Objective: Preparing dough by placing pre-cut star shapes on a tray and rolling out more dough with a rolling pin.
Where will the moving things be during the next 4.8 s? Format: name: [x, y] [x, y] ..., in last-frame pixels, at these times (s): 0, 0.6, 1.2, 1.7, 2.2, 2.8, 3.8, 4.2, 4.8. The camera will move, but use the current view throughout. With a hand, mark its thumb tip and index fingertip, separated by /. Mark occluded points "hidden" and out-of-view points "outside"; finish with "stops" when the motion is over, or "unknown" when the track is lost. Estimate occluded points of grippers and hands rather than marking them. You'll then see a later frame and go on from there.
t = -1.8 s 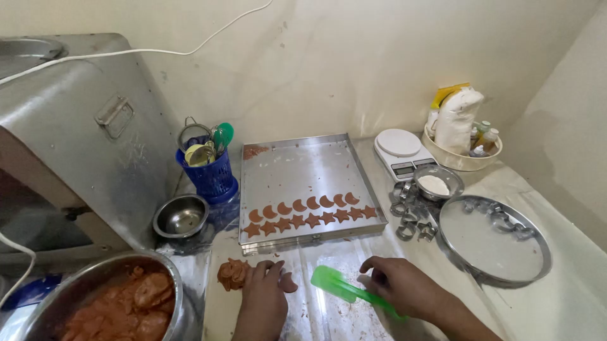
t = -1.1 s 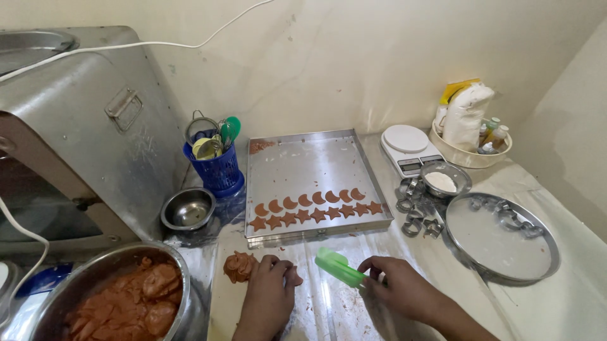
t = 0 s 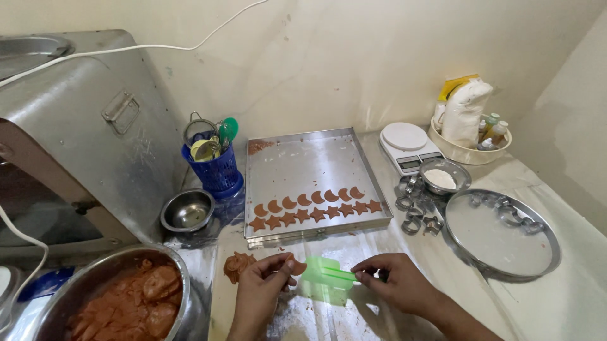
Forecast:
green plastic spatula: [338, 274] [351, 262] stops
crescent dough cutout: [297, 267] [349, 284] [355, 292] [372, 218] [368, 188] hidden [366, 187] stops
left hand: [293, 261]/[294, 255] [343, 300]/[349, 274] [350, 293]/[347, 293] [347, 296]/[347, 292] [337, 292]/[335, 286] [346, 290]/[347, 278] [330, 281]/[331, 284] [326, 280]/[327, 282] [324, 277]/[324, 281]
right hand: [359, 276]/[352, 274] [356, 281]/[345, 264] [352, 299]/[345, 253] [369, 220]/[371, 192] [364, 186]/[363, 176] [341, 291]/[321, 253] [364, 188]/[361, 172] [373, 182]/[361, 167] [377, 170]/[364, 163]

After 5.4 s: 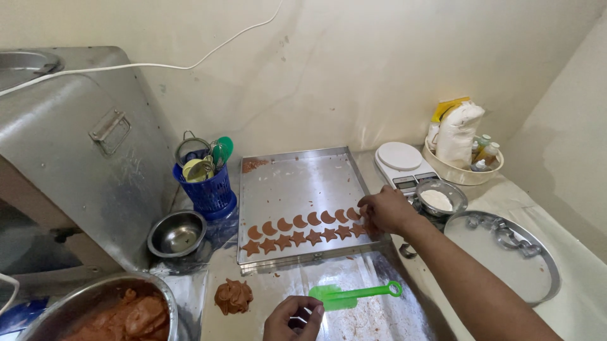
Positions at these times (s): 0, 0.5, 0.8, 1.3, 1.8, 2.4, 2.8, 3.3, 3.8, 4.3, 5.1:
green plastic spatula: [354, 294] [354, 294] [354, 294] [364, 293] [374, 273] [373, 273] [372, 273] [377, 277] stops
lump of brown dough: [233, 296] [233, 296] [233, 296] hidden hidden hidden hidden [253, 308] [312, 300] [364, 294] [349, 324]
left hand: [320, 307]/[320, 309] [311, 307]/[315, 301] [308, 309]/[307, 294] [256, 289]/[241, 279] [238, 286]/[233, 280] [234, 281]/[236, 273] [243, 283]/[235, 280] [248, 280]/[250, 289] [365, 322]/[362, 304] [355, 320]/[348, 298] [338, 329]/[334, 280]
right hand: [367, 208]/[360, 208] [395, 201]/[373, 185] [375, 297]/[366, 283] [378, 294]/[375, 286] [389, 279]/[387, 271] [387, 281]/[385, 273] [386, 282]/[384, 274] [382, 286]/[379, 275] [352, 278]/[332, 285] [373, 263]/[358, 277] [356, 274]/[329, 290]

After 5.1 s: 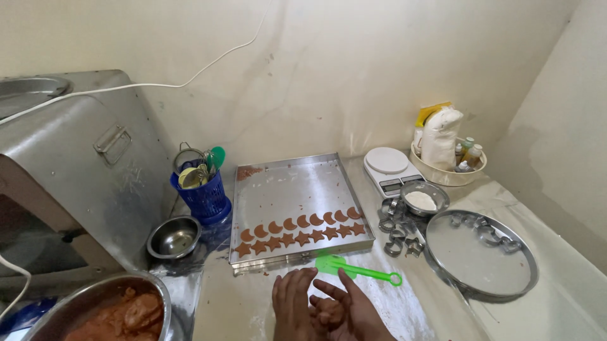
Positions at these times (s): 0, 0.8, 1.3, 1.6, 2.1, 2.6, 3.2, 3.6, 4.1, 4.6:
lump of brown dough: [329, 314] [323, 305] [332, 305] [346, 297] [305, 292] [281, 305] [349, 291] hidden hidden hidden
left hand: [318, 318]/[314, 273] [324, 309]/[319, 277] [344, 317]/[329, 280] [343, 324]/[335, 290] [302, 284]/[304, 275] [264, 272]/[286, 294] [329, 310]/[326, 289] [323, 314]/[321, 276] [310, 311]/[300, 297] [332, 310]/[326, 295]
right hand: [337, 268]/[313, 284] [342, 271]/[327, 264] [333, 269]/[323, 289] [355, 257]/[339, 288] [341, 268]/[325, 269] [339, 273]/[324, 276] [358, 260]/[343, 276] [320, 291]/[324, 263] [327, 288]/[326, 271] [328, 274]/[339, 312]

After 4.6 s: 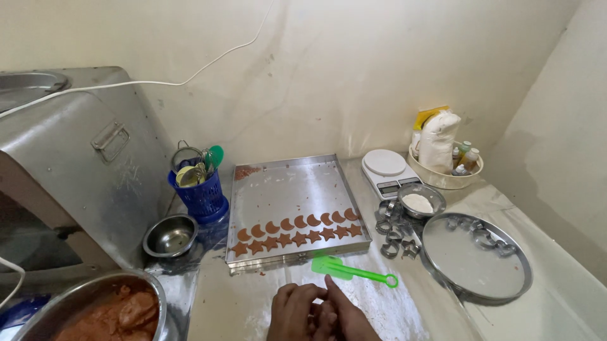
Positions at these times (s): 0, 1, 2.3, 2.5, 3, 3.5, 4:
lump of brown dough: hidden [316, 303] [329, 303] [331, 317] [323, 313] [330, 315] [323, 298]
left hand: [330, 312]/[324, 296] [317, 309]/[313, 278] [331, 306]/[319, 287] [331, 314]/[333, 296] [333, 325]/[323, 294] [336, 322]/[330, 292] [327, 312]/[316, 278]
right hand: [326, 275]/[336, 314] [319, 284]/[313, 273] [334, 271]/[320, 282] [332, 271]/[315, 283] [321, 279]/[313, 285] [328, 270]/[313, 285] [328, 281]/[320, 271]

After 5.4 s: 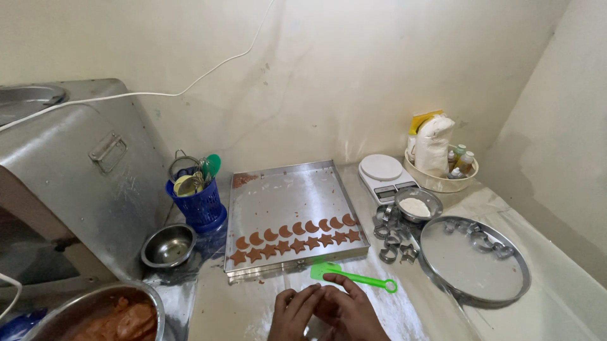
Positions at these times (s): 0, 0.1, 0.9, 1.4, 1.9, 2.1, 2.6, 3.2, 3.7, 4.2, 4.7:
lump of brown dough: [324, 311] [323, 315] [327, 320] [332, 311] [332, 313] [329, 311] [330, 309] [340, 309] [325, 313] [333, 317] [331, 316]
left hand: [330, 324]/[322, 291] [326, 323]/[320, 290] [324, 321]/[326, 306] [341, 329]/[324, 291] [331, 313]/[327, 292] [330, 318]/[321, 283] [336, 322]/[328, 293] [335, 323]/[327, 290] [338, 329]/[323, 294] [337, 329]/[332, 297] [339, 333]/[329, 292]
right hand: [326, 292]/[324, 280] [323, 294]/[322, 280] [323, 283]/[315, 295] [333, 270]/[318, 296] [334, 273]/[312, 289] [329, 273]/[310, 297] [341, 274]/[323, 282] [342, 267]/[342, 310] [336, 275]/[320, 281] [344, 270]/[317, 280] [338, 272]/[314, 283]

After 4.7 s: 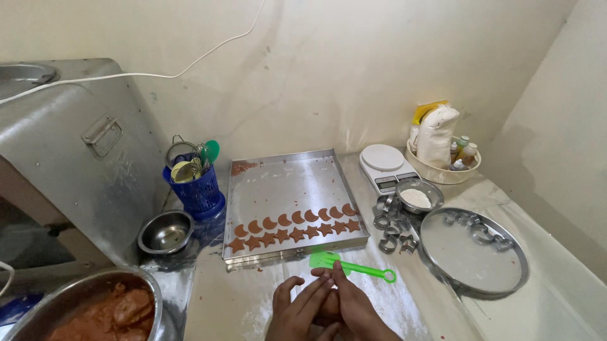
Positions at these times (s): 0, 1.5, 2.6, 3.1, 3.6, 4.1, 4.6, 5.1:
lump of brown dough: [329, 304] [308, 318] [333, 304] [309, 318] [323, 328] hidden hidden hidden
left hand: [337, 321]/[328, 281] [287, 285]/[316, 298] [336, 315]/[332, 291] [290, 283]/[306, 270] [292, 300]/[323, 274] [313, 292]/[333, 300] [264, 292]/[297, 261] [281, 299]/[327, 272]
right hand: [337, 261]/[312, 271] [302, 316]/[304, 287] [340, 260]/[317, 275] [312, 297]/[312, 273] [304, 308]/[299, 286] [312, 297]/[318, 276] [301, 300]/[303, 271] [306, 291]/[315, 260]

